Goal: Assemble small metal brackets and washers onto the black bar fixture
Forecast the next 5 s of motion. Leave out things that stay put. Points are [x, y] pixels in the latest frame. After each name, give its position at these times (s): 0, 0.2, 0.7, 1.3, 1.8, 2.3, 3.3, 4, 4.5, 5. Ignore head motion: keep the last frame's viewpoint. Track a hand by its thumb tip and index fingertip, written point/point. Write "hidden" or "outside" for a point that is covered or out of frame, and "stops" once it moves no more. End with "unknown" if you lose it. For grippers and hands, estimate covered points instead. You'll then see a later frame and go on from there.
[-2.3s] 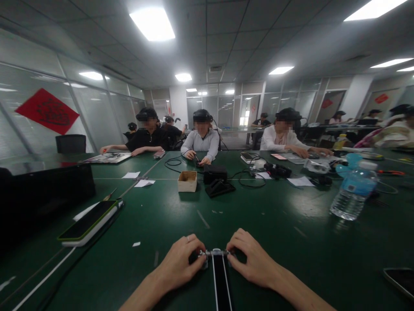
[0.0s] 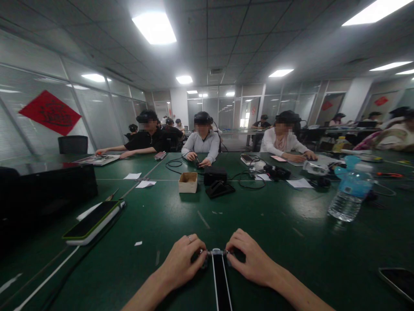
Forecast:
black bar fixture with silver frame: [221, 282] [221, 281] [221, 279] [220, 287] [251, 236] [302, 213] hidden hidden hidden hidden
small metal bracket: [204, 261] [205, 261] [205, 260] [201, 262] [230, 225] [285, 208] hidden hidden hidden hidden
left hand: [203, 252]/[205, 255] [203, 253]/[205, 256] [203, 255]/[205, 257] [199, 245]/[201, 247] [194, 240]/[197, 242] [198, 242]/[200, 245] [199, 245]/[201, 249] stops
right hand: [230, 254]/[228, 257] [230, 254]/[229, 257] [231, 254]/[230, 255] [221, 258]/[227, 253] [249, 235]/[250, 228] [294, 207]/[297, 204] [282, 200]/[283, 199] stops

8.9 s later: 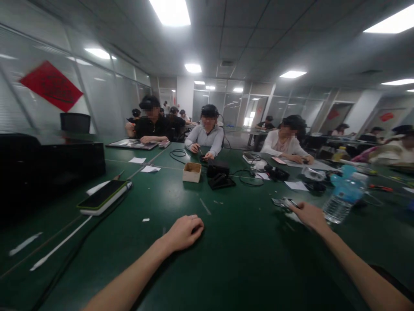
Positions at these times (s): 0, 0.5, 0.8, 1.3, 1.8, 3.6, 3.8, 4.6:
black bar fixture with silver frame: [296, 209] [301, 214] [306, 216] [308, 218] [295, 219] [209, 257] stops
right hand: [291, 207]/[297, 214] [298, 204]/[297, 214] [301, 204]/[301, 214] [305, 205]/[302, 217] [285, 208]/[282, 215] [263, 206]/[269, 201] unknown

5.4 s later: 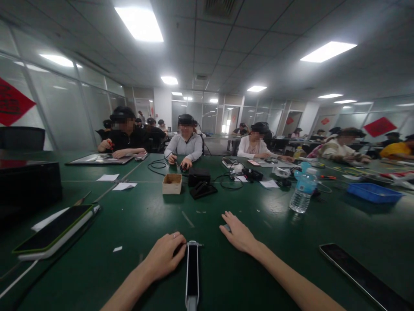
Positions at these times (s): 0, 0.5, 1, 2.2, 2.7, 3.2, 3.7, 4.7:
black bar fixture with silver frame: [192, 273] [192, 273] [192, 273] [192, 273] [192, 273] [192, 273] [192, 273] [200, 280]
small metal washer: hidden hidden hidden [240, 229] [237, 226] [236, 224] [222, 231] [207, 250]
right hand: [220, 226]/[223, 215] [254, 213]/[253, 210] [237, 223]/[232, 223] [238, 222]/[237, 224] [238, 222]/[239, 226] [237, 219]/[239, 223] [223, 230]/[224, 234] [208, 252]/[208, 251]

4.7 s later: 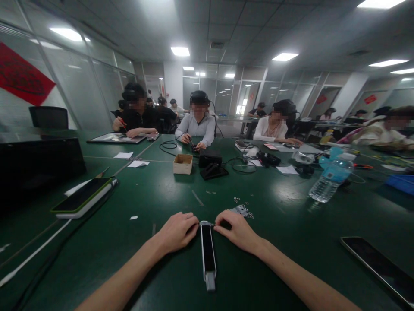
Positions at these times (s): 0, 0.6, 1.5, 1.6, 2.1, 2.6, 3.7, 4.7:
small metal nut: hidden hidden hidden [259, 220] [253, 219] [221, 222] [215, 225] [214, 224]
right hand: [216, 228]/[216, 227] [213, 229]/[212, 226] [250, 204]/[248, 204] [255, 207]/[255, 209] [255, 218]/[254, 221] [225, 222]/[223, 223] [218, 226]/[216, 228] [218, 225]/[215, 225]

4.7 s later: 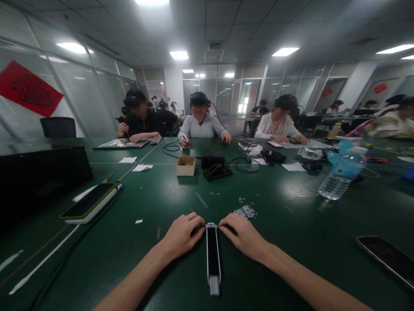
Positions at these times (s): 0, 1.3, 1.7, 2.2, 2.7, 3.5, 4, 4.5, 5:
small metal nut: hidden [251, 223] [250, 232] [217, 232] [217, 231] [203, 226] [206, 226] stops
left hand: [203, 229]/[205, 228] [205, 225]/[205, 226] [206, 226]/[205, 227] [213, 234]/[214, 235] [213, 235]/[217, 232] [199, 229]/[202, 227] [203, 229]/[206, 228] stops
right hand: [223, 227]/[220, 227] [254, 224]/[252, 226] [252, 223]/[253, 229] [217, 234]/[215, 238] [217, 232]/[214, 236] [224, 227]/[220, 226] [224, 227]/[221, 229] stops

